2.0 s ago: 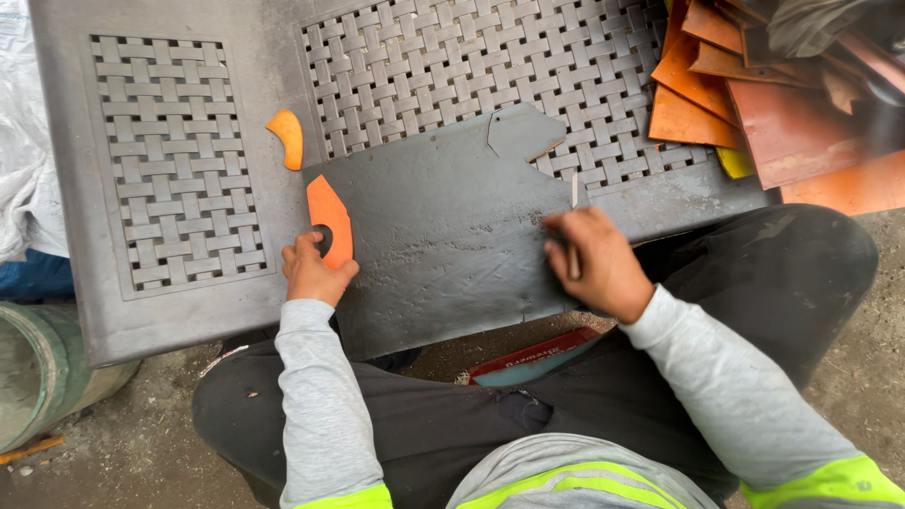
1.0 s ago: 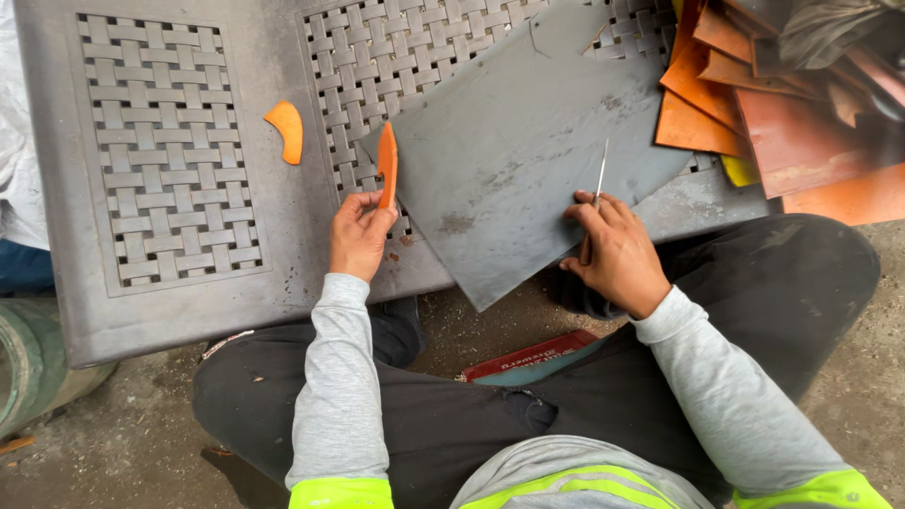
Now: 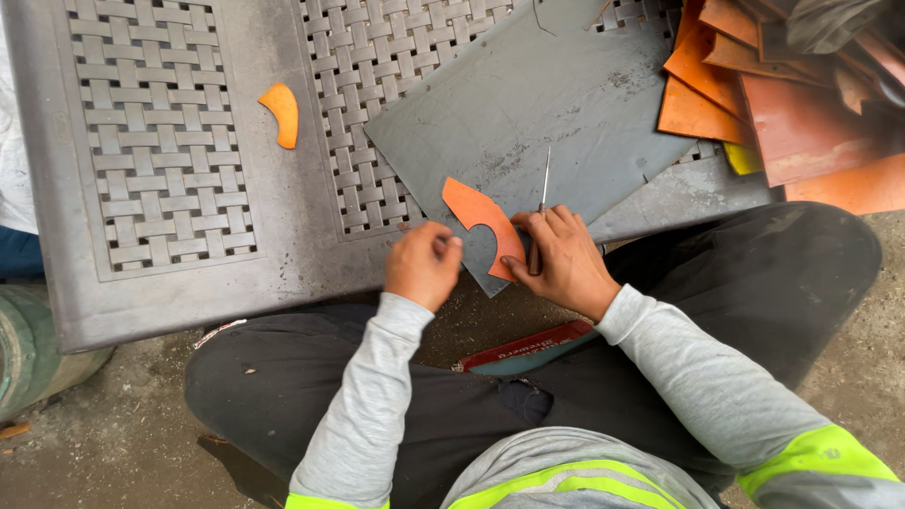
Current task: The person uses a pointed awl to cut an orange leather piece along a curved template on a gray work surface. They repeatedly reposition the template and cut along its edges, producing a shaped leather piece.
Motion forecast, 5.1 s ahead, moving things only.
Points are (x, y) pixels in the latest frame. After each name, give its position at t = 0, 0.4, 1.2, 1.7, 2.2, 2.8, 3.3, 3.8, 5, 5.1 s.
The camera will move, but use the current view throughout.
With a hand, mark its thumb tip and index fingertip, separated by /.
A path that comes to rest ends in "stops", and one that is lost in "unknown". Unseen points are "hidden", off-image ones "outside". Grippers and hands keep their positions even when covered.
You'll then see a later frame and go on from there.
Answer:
wooden-handled awl: (542, 212) (558, 214) (564, 124) (532, 177) (550, 188) (543, 210) stops
large curved orange template: (491, 219) (487, 219) (500, 225) (496, 224) (498, 208) (506, 198) stops
gray leather sheet: (526, 127) (529, 126) (435, 149) (434, 154) (432, 149) (443, 144) stops
left hand: (457, 240)/(447, 235) (394, 152)/(374, 128) (365, 266)/(339, 240) (369, 276)/(363, 278) (396, 240)/(391, 233) (446, 208)/(472, 172) stops
right hand: (508, 261)/(514, 220) (519, 250)/(535, 215) (535, 154)/(548, 134) (523, 227)/(522, 203) (523, 235)/(531, 205) (509, 267)/(519, 224) (519, 267)/(521, 228) (525, 266)/(526, 231) stops

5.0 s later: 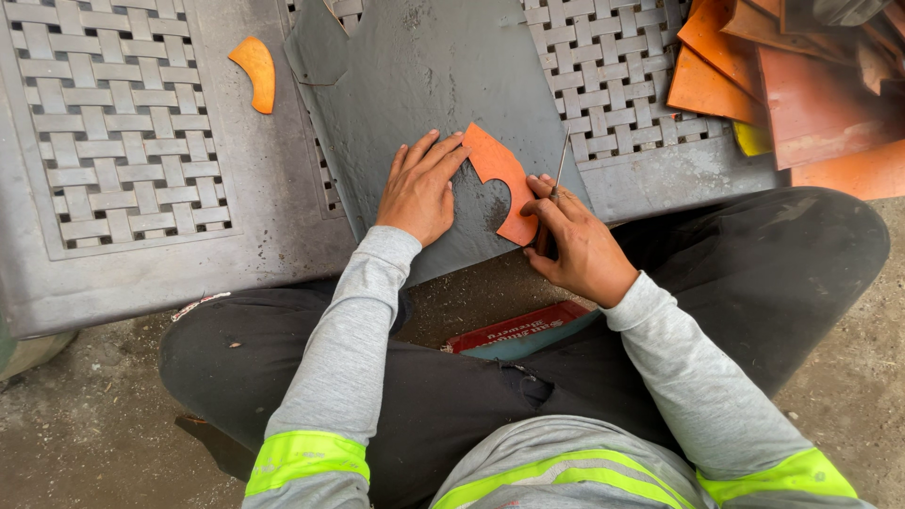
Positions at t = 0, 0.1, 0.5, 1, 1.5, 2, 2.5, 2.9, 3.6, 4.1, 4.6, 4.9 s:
wooden-handled awl: (553, 194) (554, 194) (556, 195) (557, 193) (557, 195) (556, 196) (555, 196) (555, 194) (552, 196) (552, 192) (581, 136) (541, 116)
right hand: (529, 250)/(528, 213) (529, 253)/(528, 214) (529, 251)/(530, 213) (528, 250)/(530, 214) (528, 252)/(529, 216) (527, 251)/(529, 215) (526, 251)/(527, 216) (526, 250)/(526, 213) (525, 250)/(526, 215) (525, 250)/(525, 211) (570, 133)/(559, 119) (532, 105)/(522, 102)

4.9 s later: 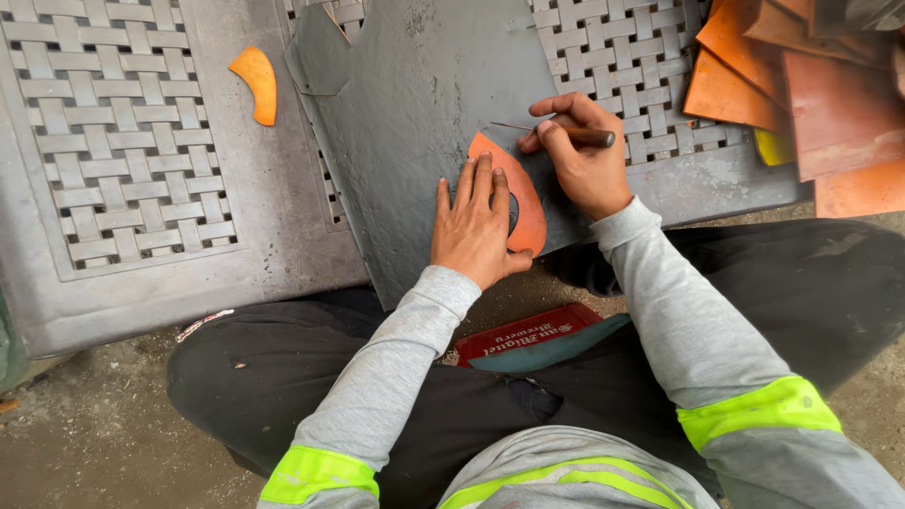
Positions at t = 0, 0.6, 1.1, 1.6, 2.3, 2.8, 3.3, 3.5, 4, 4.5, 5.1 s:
wooden-handled awl: (556, 133) (547, 137) (541, 134) (563, 164) (566, 326) (547, 312) (549, 305) (550, 305) (605, 299) (571, 186) (527, 180)
right hand: (546, 121)/(535, 118) (532, 130)/(529, 131) (522, 123)/(523, 132) (547, 158)/(549, 166) (544, 311)/(541, 312) (529, 304)/(527, 292) (529, 299)/(527, 286) (529, 297)/(527, 285) (585, 291)/(588, 283) (547, 192)/(541, 192) (508, 183)/(515, 196)

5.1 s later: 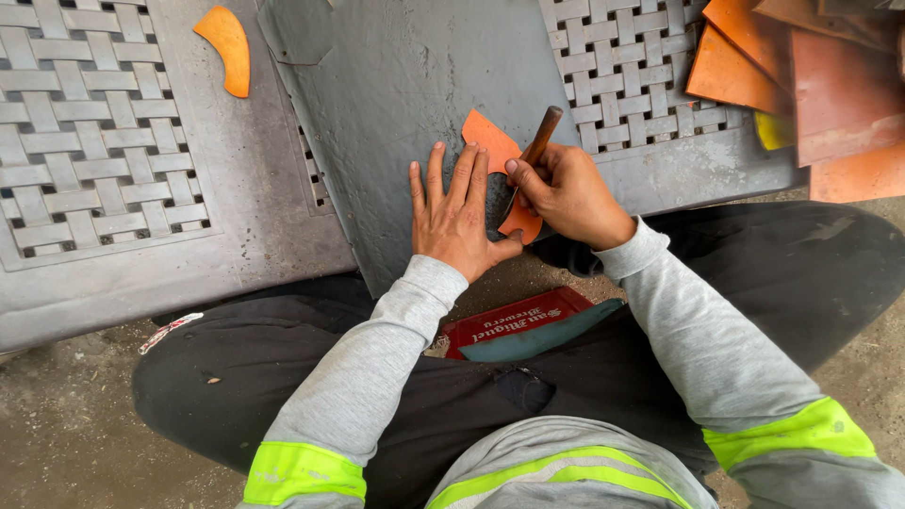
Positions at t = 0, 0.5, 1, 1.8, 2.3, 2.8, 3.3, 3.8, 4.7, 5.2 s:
wooden-handled awl: (527, 163) (523, 163) (496, 156) (504, 52) (443, 105) (433, 93) (460, 51) (510, 6) (577, 231) (609, 212)
large curved orange template: (508, 158) (506, 156) (502, 162) (492, 148) (486, 159) (488, 154) (487, 139) (487, 145) (466, 173) (413, 128)
left hand: (517, 244)/(479, 154) (517, 246)/(479, 154) (516, 244)/(473, 152) (533, 189)/(515, 172) (546, 190)/(524, 153) (552, 176)/(520, 154) (540, 160)/(517, 140) (535, 170)/(519, 154) (481, 249)/(467, 211) (369, 175)/(378, 145)
right hand: (508, 166)/(514, 180) (505, 169)/(513, 179) (488, 169)/(497, 163) (485, 60)/(495, 63) (435, 127)/(451, 118) (426, 110)/(437, 99) (443, 60)/(459, 64) outside/(501, 4) (557, 233)/(548, 217) (589, 198)/(579, 187)

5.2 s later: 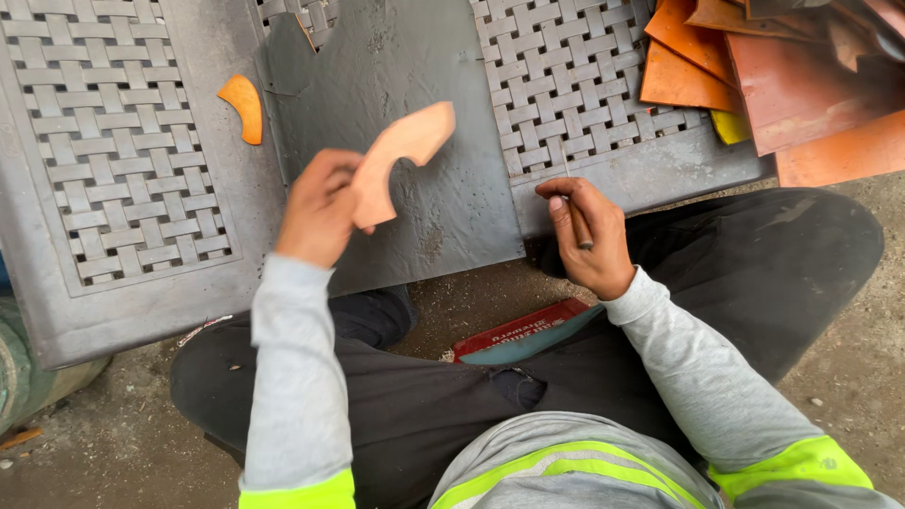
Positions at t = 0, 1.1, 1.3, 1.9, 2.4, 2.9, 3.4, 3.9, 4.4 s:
wooden-handled awl: (574, 206) (530, 223) stops
large curved orange template: (394, 147) (497, 184) stops
left hand: (358, 189)/(365, 164) (418, 192)/(437, 150) (420, 188)/(455, 148) (422, 188)/(456, 158) stops
right hand: (555, 195)/(545, 186) (507, 264)/(505, 223) (506, 264)/(502, 224) (506, 257)/(507, 224) (512, 259)/(508, 229) (507, 261)/(507, 229) stops

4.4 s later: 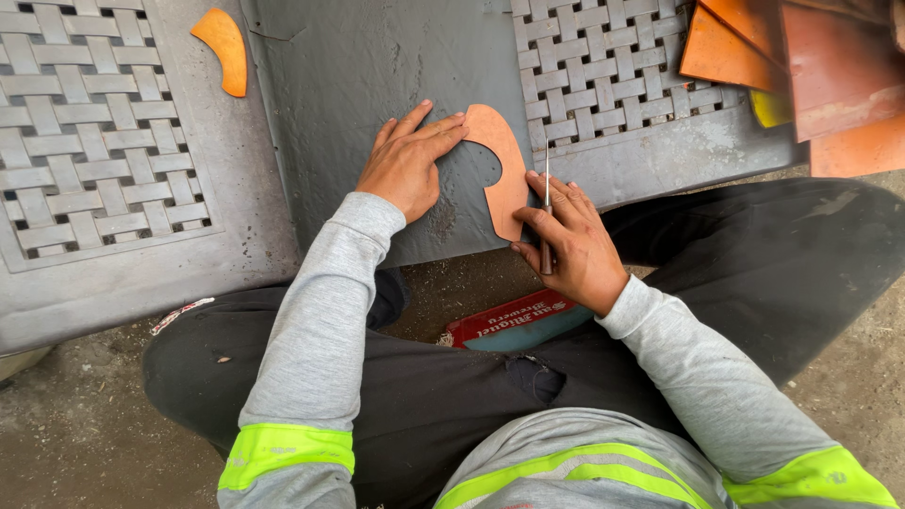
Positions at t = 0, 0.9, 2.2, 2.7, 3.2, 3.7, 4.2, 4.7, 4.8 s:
wooden-handled awl: (547, 208) (546, 209) (548, 210) (575, 95) (541, 65) (545, 65) (576, 190) (555, 288) (544, 317)
left hand: (423, 162)/(465, 131) (423, 167)/(467, 132) (507, 233)/(497, 140) stops
right hand: (514, 248)/(518, 215) (518, 249)/(516, 215) (520, 251)/(518, 216) (561, 83)/(563, 85) (527, 49)/(530, 63) (526, 52)/(533, 70) (563, 171)/(568, 186) (538, 272)/(548, 283) (516, 305)/(523, 312)

